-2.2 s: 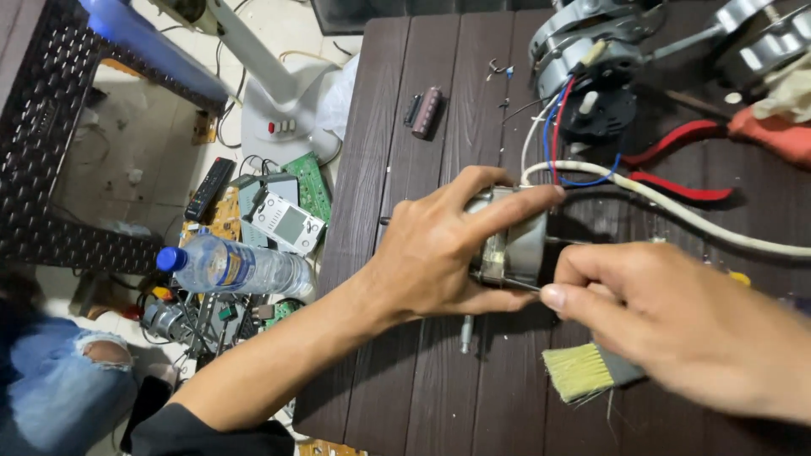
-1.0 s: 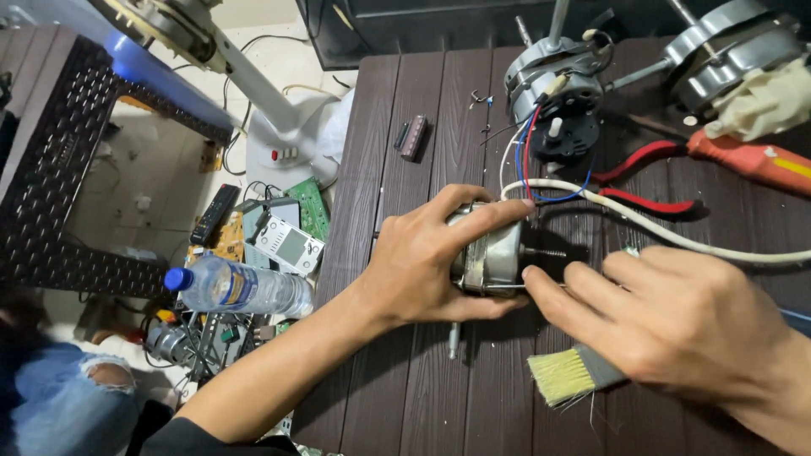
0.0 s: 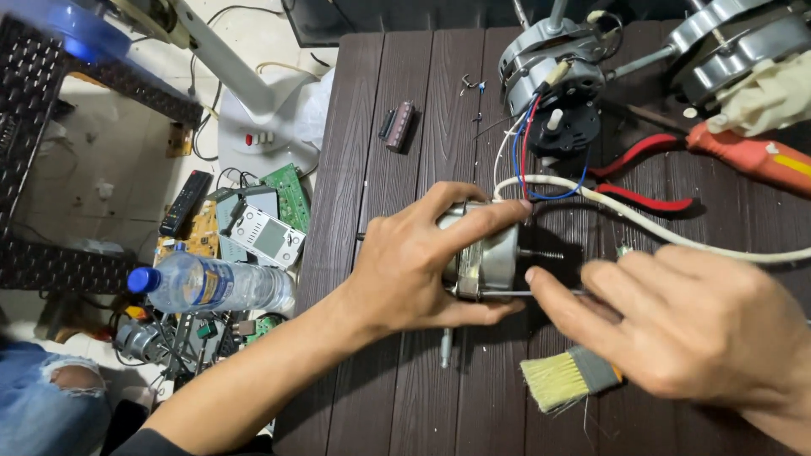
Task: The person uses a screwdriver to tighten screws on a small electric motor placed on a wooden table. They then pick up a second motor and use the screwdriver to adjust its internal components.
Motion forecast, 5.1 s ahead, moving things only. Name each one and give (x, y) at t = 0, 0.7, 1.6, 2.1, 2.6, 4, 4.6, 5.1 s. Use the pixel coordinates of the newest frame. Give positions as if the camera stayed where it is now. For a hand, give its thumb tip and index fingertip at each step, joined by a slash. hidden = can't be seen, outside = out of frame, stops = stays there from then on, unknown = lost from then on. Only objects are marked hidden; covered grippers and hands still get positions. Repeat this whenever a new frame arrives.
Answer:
silver motor with thick white cord: (478, 251) (475, 251) (471, 200) (468, 178) (466, 190) (197, 18) (360, 52) (367, 69)
thin red-handled screwdriver: (568, 293) (525, 299) (527, 198) (551, 162) (635, 157) outside outside (738, 176)
left hand: (518, 310)/(522, 207) (515, 306)/(519, 208) (512, 268)/(515, 151) (520, 231)/(523, 125) (475, 240)/(480, 118) (178, 99)/outside (391, 87)/outside (380, 38)/outside
right hand: (572, 292)/(540, 277) (528, 307)/(572, 319) (554, 186)/(538, 184) (586, 183)/(556, 151) (622, 168)/(637, 165) outside (723, 172)/outside (706, 156)/(712, 156)

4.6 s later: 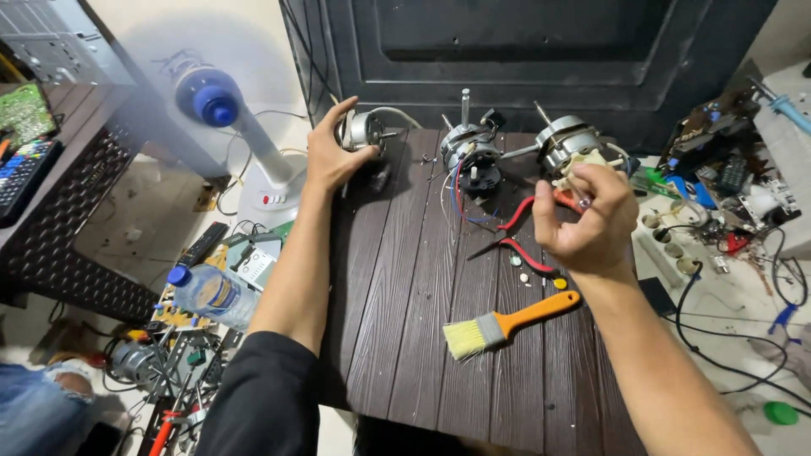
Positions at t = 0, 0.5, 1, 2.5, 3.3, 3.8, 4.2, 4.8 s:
motor with black gearbox and colored wires: (471, 157) (471, 157) (471, 157) (449, 168) (452, 169) (458, 167) (455, 162) (454, 162)
thin red-handled screwdriver: (579, 198) (556, 195) hidden (492, 167) (484, 170) (488, 170) (511, 168) (503, 174)
left hand: (379, 149)/(358, 96) (374, 121)/(356, 82) (436, 123)/(452, 99) (441, 128)/(435, 128) (443, 128)/(445, 123) (447, 130)/(447, 120) (440, 124)/(441, 116) (438, 127)/(442, 120)
right hand: (540, 187)/(576, 169) (539, 184)/(544, 185) (518, 208)/(537, 217) (487, 169)/(491, 163) (483, 171)/(485, 172) (484, 169)/(488, 168) (505, 163)/(510, 167) (500, 167)/(507, 174)

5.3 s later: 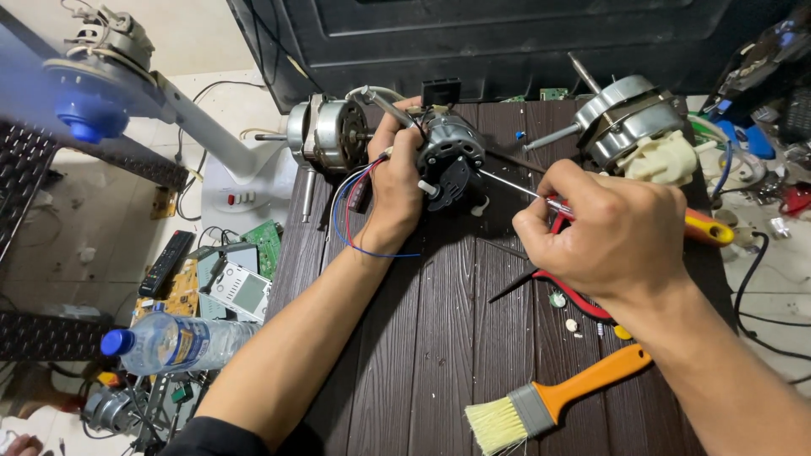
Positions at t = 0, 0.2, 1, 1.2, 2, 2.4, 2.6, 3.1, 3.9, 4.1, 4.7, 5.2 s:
motor with black gearbox and colored wires: (447, 158) (447, 158) (453, 156) (455, 156) (453, 154) (456, 155) (454, 159) (460, 161) (466, 160) (470, 159) (464, 161) (458, 157)
thin red-handled screwdriver: (547, 200) (547, 200) (525, 192) (542, 182) (528, 181) (533, 183) (519, 181) (539, 187) (563, 183) (565, 175) (537, 191) (555, 178)
left hand: (417, 132)/(427, 106) (418, 132)/(428, 106) (422, 125)/(425, 101) (422, 124)/(424, 101) (418, 129)/(419, 116) (421, 130)/(425, 118) (419, 134)/(424, 119) (424, 131)/(427, 120) (438, 122)/(440, 115) (444, 127)/(444, 116) (436, 135)/(440, 125) (427, 131)/(429, 121)
right hand: (546, 193)/(555, 207) (545, 193)/(556, 207) (507, 198)/(523, 179) (548, 171)/(562, 197) (537, 185)/(553, 190) (532, 190)/(522, 179) (526, 197)/(541, 183) (547, 191)/(524, 175) (556, 187)/(542, 172) (556, 169)/(553, 146) (543, 210)/(558, 223) (546, 195)/(572, 200)

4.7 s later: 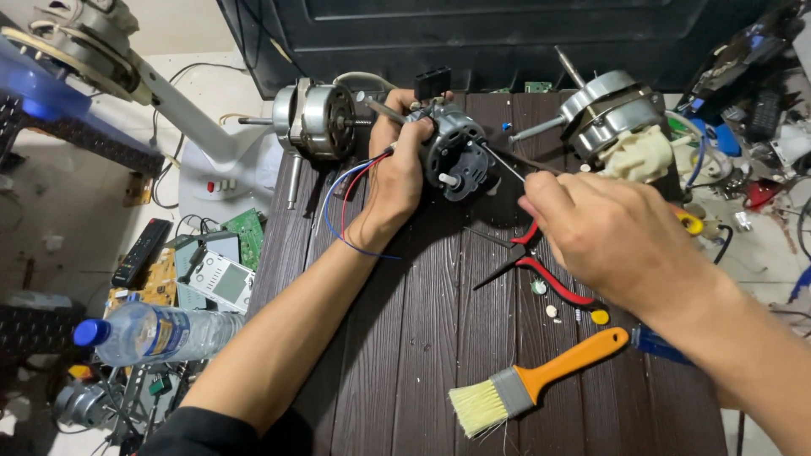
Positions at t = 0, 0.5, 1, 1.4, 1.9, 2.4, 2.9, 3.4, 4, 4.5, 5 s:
motor with black gearbox and colored wires: (454, 149) (447, 145) (450, 143) (449, 145) (448, 148) (449, 149) (451, 149) (452, 147) (440, 171) (436, 179) (436, 180)
thin red-handled screwdriver: (525, 180) (542, 168) (536, 157) (543, 165) (549, 180) (545, 179) (548, 176) (546, 173) (517, 185) (527, 209) (533, 209)
left hand: (426, 123)/(430, 112) (417, 118)/(419, 108) (417, 117)/(422, 104) (419, 119)/(427, 98) (421, 118)/(427, 98) (421, 118)/(428, 101) (424, 117)/(430, 96) (417, 119)/(421, 99) (408, 141)/(412, 128) stops
right hand: (530, 199)/(543, 212) (533, 184)/(558, 189) (531, 143)/(550, 153) (517, 183)/(575, 119) (544, 185)/(563, 184) (549, 183)/(546, 173) (528, 184)/(554, 151) (528, 174)/(532, 165) (525, 195)/(511, 188) (524, 213)/(527, 215) (534, 214)/(530, 190)

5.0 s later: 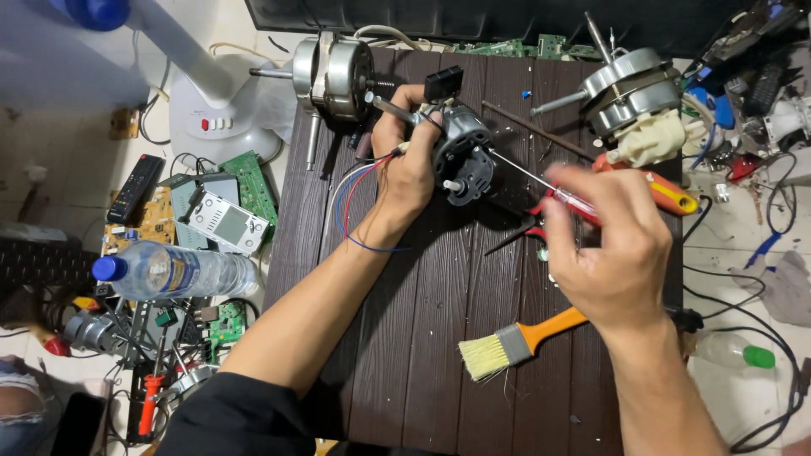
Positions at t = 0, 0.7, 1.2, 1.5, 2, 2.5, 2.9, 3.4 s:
motor with black gearbox and colored wires: (460, 152) (461, 153) (480, 178) (483, 177) (488, 179) stops
left hand: (433, 115)/(441, 102) (435, 112)/(440, 100) (469, 139)/(483, 122) (476, 141)/(485, 124) (481, 141)/(489, 129) (484, 139)/(491, 124) (486, 146)/(492, 127) (483, 146)/(488, 131)
right hand: (555, 195)/(555, 174) (548, 197)/(548, 195) (514, 189)/(512, 187) (514, 185)/(507, 189) (517, 186)/(512, 192) (514, 190)/(516, 191) (516, 190)/(522, 210) (521, 186)/(526, 213)

